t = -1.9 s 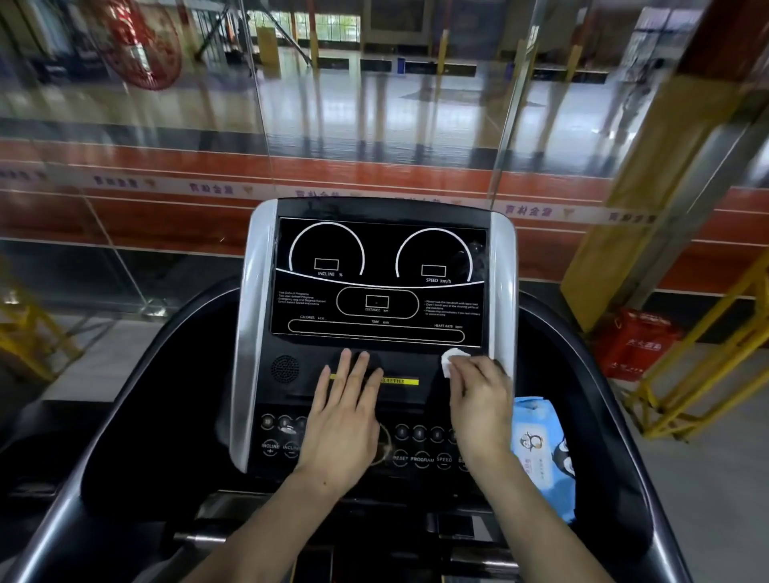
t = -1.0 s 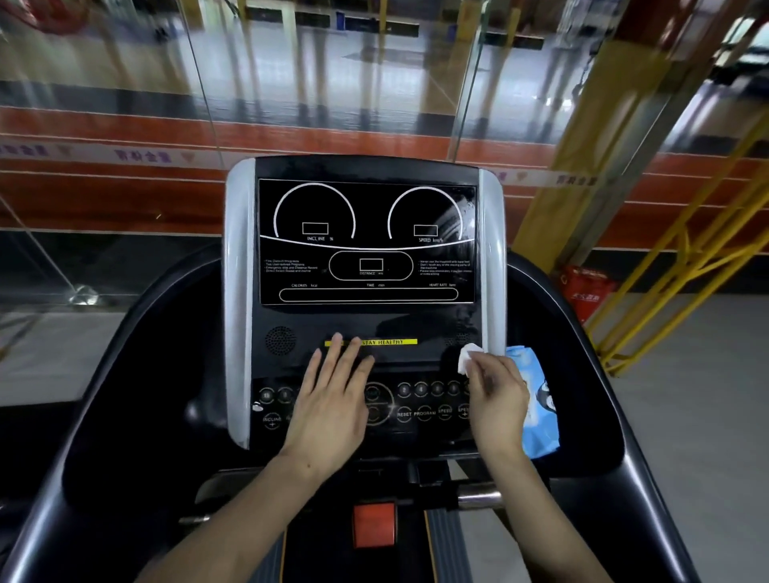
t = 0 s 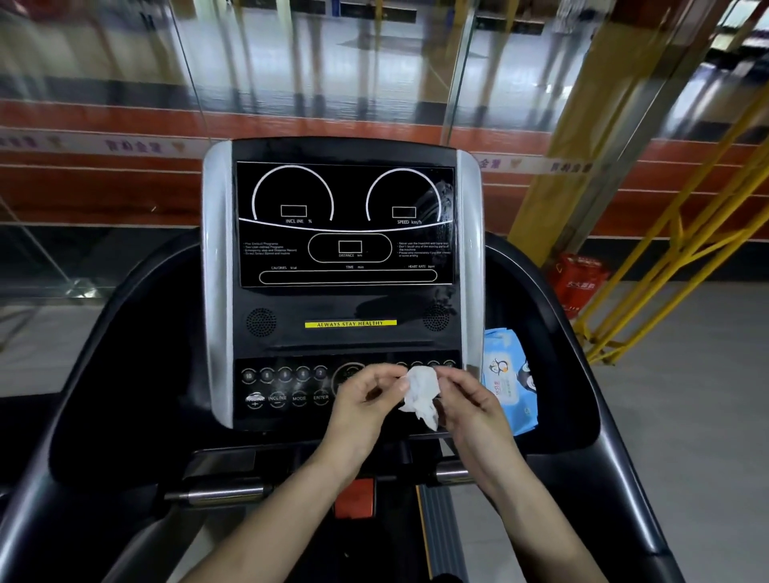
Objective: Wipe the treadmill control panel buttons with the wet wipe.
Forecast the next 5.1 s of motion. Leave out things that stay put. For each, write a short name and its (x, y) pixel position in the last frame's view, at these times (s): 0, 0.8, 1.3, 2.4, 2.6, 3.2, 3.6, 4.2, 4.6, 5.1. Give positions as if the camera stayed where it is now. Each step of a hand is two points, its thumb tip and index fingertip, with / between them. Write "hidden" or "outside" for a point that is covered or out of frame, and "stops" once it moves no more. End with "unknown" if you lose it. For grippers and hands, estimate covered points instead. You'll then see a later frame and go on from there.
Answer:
white wet wipe: (421, 394) (418, 401) (411, 406) (390, 401) (402, 405) (406, 349) (453, 224) (430, 203) (427, 184) (441, 174)
left hand: (405, 382)/(409, 372) (385, 382)/(380, 364) (382, 385)/(376, 369) (382, 366)/(379, 358) (385, 366)/(382, 359) (401, 326)/(402, 330) (397, 262)/(398, 252) (381, 256)/(383, 246) (367, 271)/(369, 261) (360, 294)/(363, 285)
right hand: (443, 381)/(430, 372) (447, 378)/(447, 368) (437, 394)/(435, 391) (405, 412)/(403, 383) (407, 395)/(402, 376) (413, 334)/(410, 324) (466, 209)/(460, 217) (429, 235)/(425, 205) (438, 196)/(427, 201) (454, 184)/(442, 185)

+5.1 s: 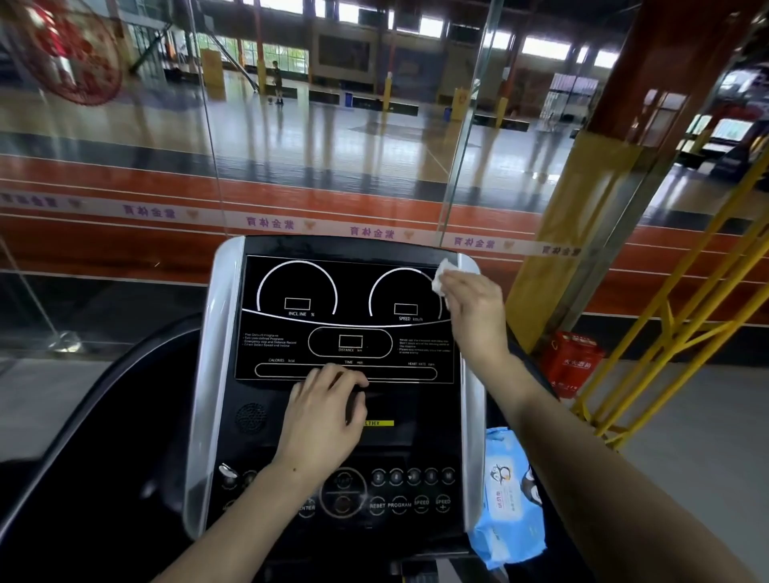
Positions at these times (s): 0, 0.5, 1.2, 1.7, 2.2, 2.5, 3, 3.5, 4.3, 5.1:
white wet wipe: (443, 276) (435, 366) (410, 423) (467, 464) (441, 379) (426, 389) (432, 366) (464, 470) (445, 448) (417, 504)
left hand: (358, 396)/(362, 385) (344, 425)/(348, 411) (298, 466)/(304, 450) (347, 511)/(359, 477) (357, 492)/(365, 455) (355, 494)/(365, 455) (358, 488)/(363, 443) (357, 504)/(362, 451) (367, 561)/(370, 502) (361, 572)/(361, 511)
right hand: (456, 287)/(444, 286) (442, 381)/(430, 369) (416, 439)/(410, 426) (469, 479)/(469, 462) (454, 401)/(438, 393) (436, 397)/(427, 391) (443, 383)/(429, 374) (469, 486)/(462, 477) (460, 467)/(446, 458) (424, 521)/(414, 519)

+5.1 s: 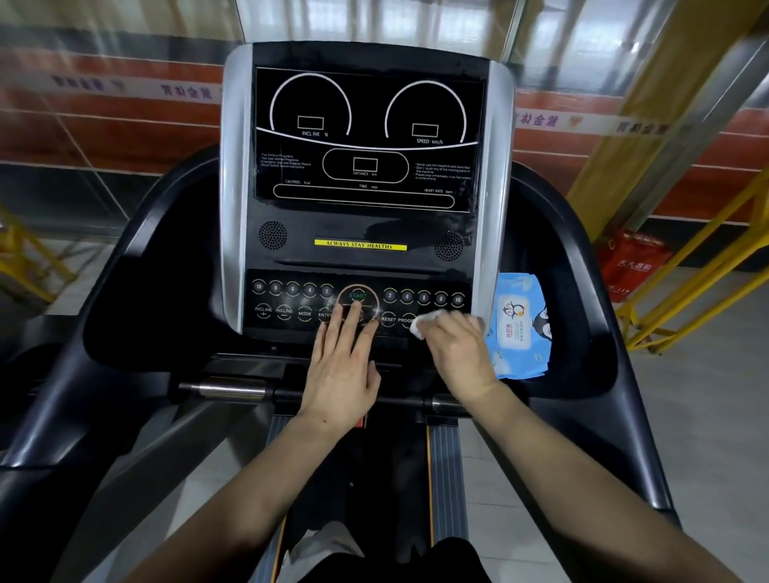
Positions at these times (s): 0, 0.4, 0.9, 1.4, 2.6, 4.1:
white wet wipe: (424, 322) (414, 335) (400, 331) (384, 335) (354, 294) (316, 328)
left hand: (369, 362)/(370, 317) (363, 362)/(364, 318) (346, 358)/(350, 314) (330, 359)/(334, 315) (295, 349)/(302, 308) (258, 330)/(263, 291)
right hand: (430, 337)/(421, 332) (422, 346)/(413, 340) (407, 341)/(398, 333) (394, 343)/(383, 337) (367, 305)/(357, 302) (328, 337)/(316, 334)

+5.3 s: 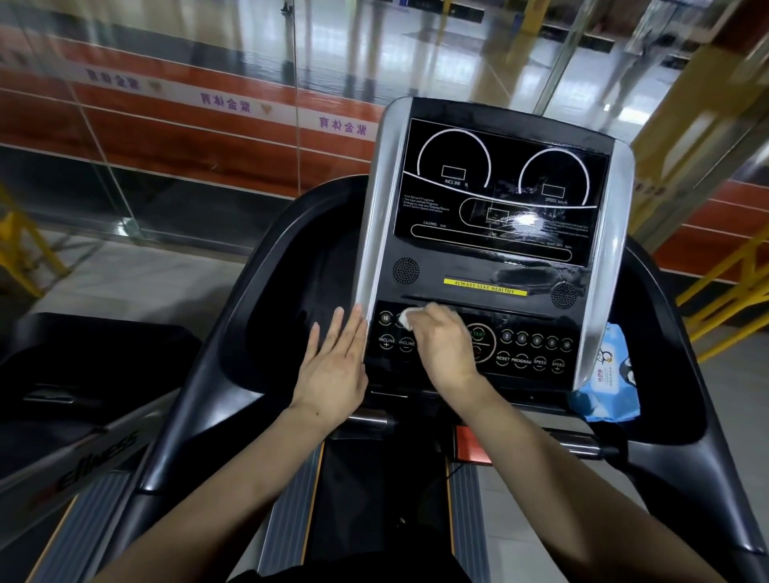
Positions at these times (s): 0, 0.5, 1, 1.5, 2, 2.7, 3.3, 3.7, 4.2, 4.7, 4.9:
white wet wipe: (408, 317) (394, 305) (385, 305) (380, 310) (397, 364) (433, 334) (403, 333) (422, 338) (437, 366) (414, 355) (422, 364)
left hand: (361, 361)/(358, 313) (352, 362)/(353, 314) (348, 361)/(352, 314) (345, 364)/(351, 314) (345, 365)/(352, 315) (411, 330)/(415, 315) (395, 316)/(393, 307) (397, 322)/(398, 312) (426, 375)/(426, 337) (402, 331)/(409, 341) (410, 350)/(409, 338)
right hand: (420, 330)/(412, 328) (408, 315)/(401, 317) (398, 316)/(393, 318) (392, 318)/(387, 318) (418, 377)/(403, 380) (443, 332)/(432, 314) (414, 344)/(413, 331) (452, 330)/(442, 322) (452, 324)/(446, 354) (445, 335)/(440, 356) (444, 344)/(448, 349)

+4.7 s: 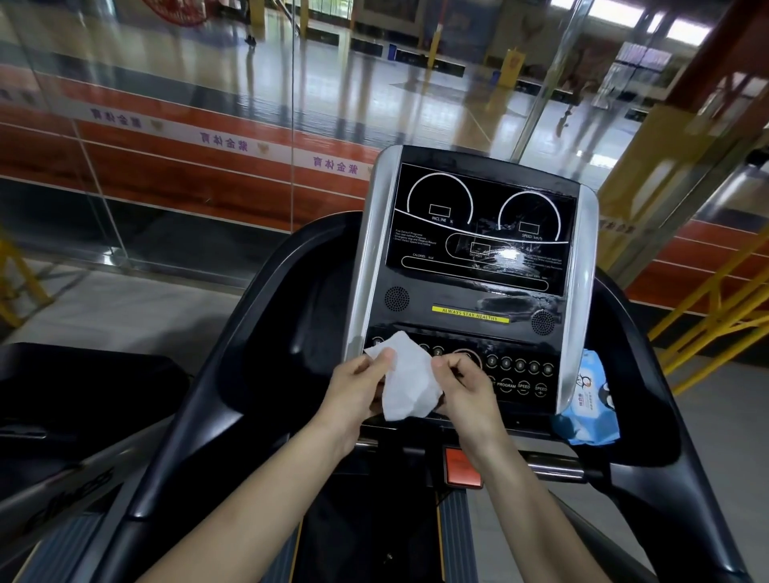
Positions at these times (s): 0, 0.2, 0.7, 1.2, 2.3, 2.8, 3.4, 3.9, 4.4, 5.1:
white wet wipe: (406, 376) (413, 385) (414, 382) (418, 394) (405, 377) (401, 378) (393, 349) (400, 345) (409, 341) (456, 348)
left hand: (395, 353)/(401, 364) (402, 372)/(401, 361) (398, 371)/(401, 356) (401, 368)/(396, 380) (399, 369)/(408, 368) (392, 376)/(391, 368) (365, 374)/(370, 354) (347, 378)/(358, 336) (344, 375)/(349, 326) (348, 379)/(352, 330)
right hand: (434, 357)/(431, 377) (434, 366)/(438, 370) (425, 387)/(429, 364) (432, 376)/(424, 378) (406, 365)/(408, 348) (408, 369)/(414, 354) (403, 350)/(406, 339) (388, 373)/(396, 339) (392, 372)/(406, 337) (435, 369)/(455, 342)

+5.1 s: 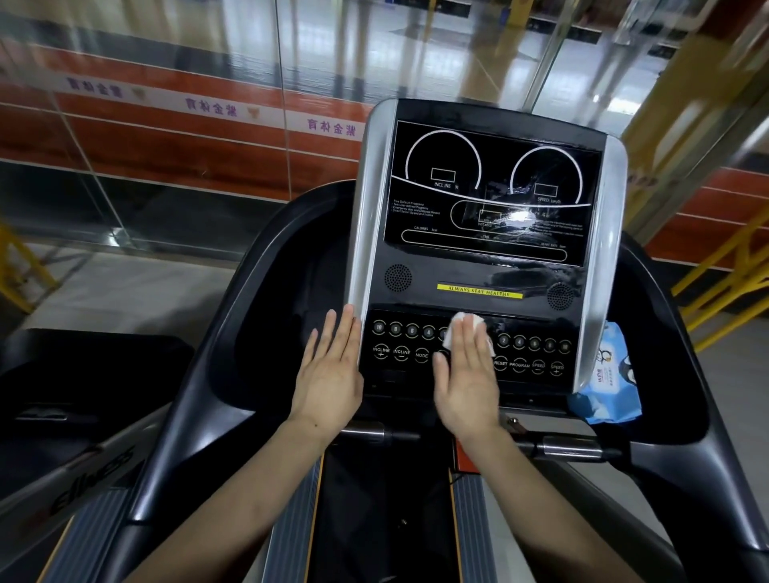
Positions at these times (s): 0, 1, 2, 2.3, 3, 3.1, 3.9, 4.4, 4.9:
white wet wipe: (465, 329) (552, 342) (568, 356) (571, 356) (532, 353) (511, 357) (559, 381) (550, 375) (509, 354)
left hand: (349, 367)/(350, 316) (418, 366)/(419, 316) (483, 366)/(487, 317) (485, 366)/(488, 319) (462, 377)/(466, 330) (459, 377)/(465, 331) (449, 392)/(456, 345) (439, 395)/(443, 348) (421, 389)/(422, 343)
right hand: (442, 354)/(463, 323) (529, 357)/(551, 333) (547, 379)/(568, 348) (545, 379)/(569, 347) (506, 381)/(526, 345) (492, 390)/(505, 350) (533, 403)/(547, 369) (532, 398)/(538, 365) (481, 382)/(499, 344)

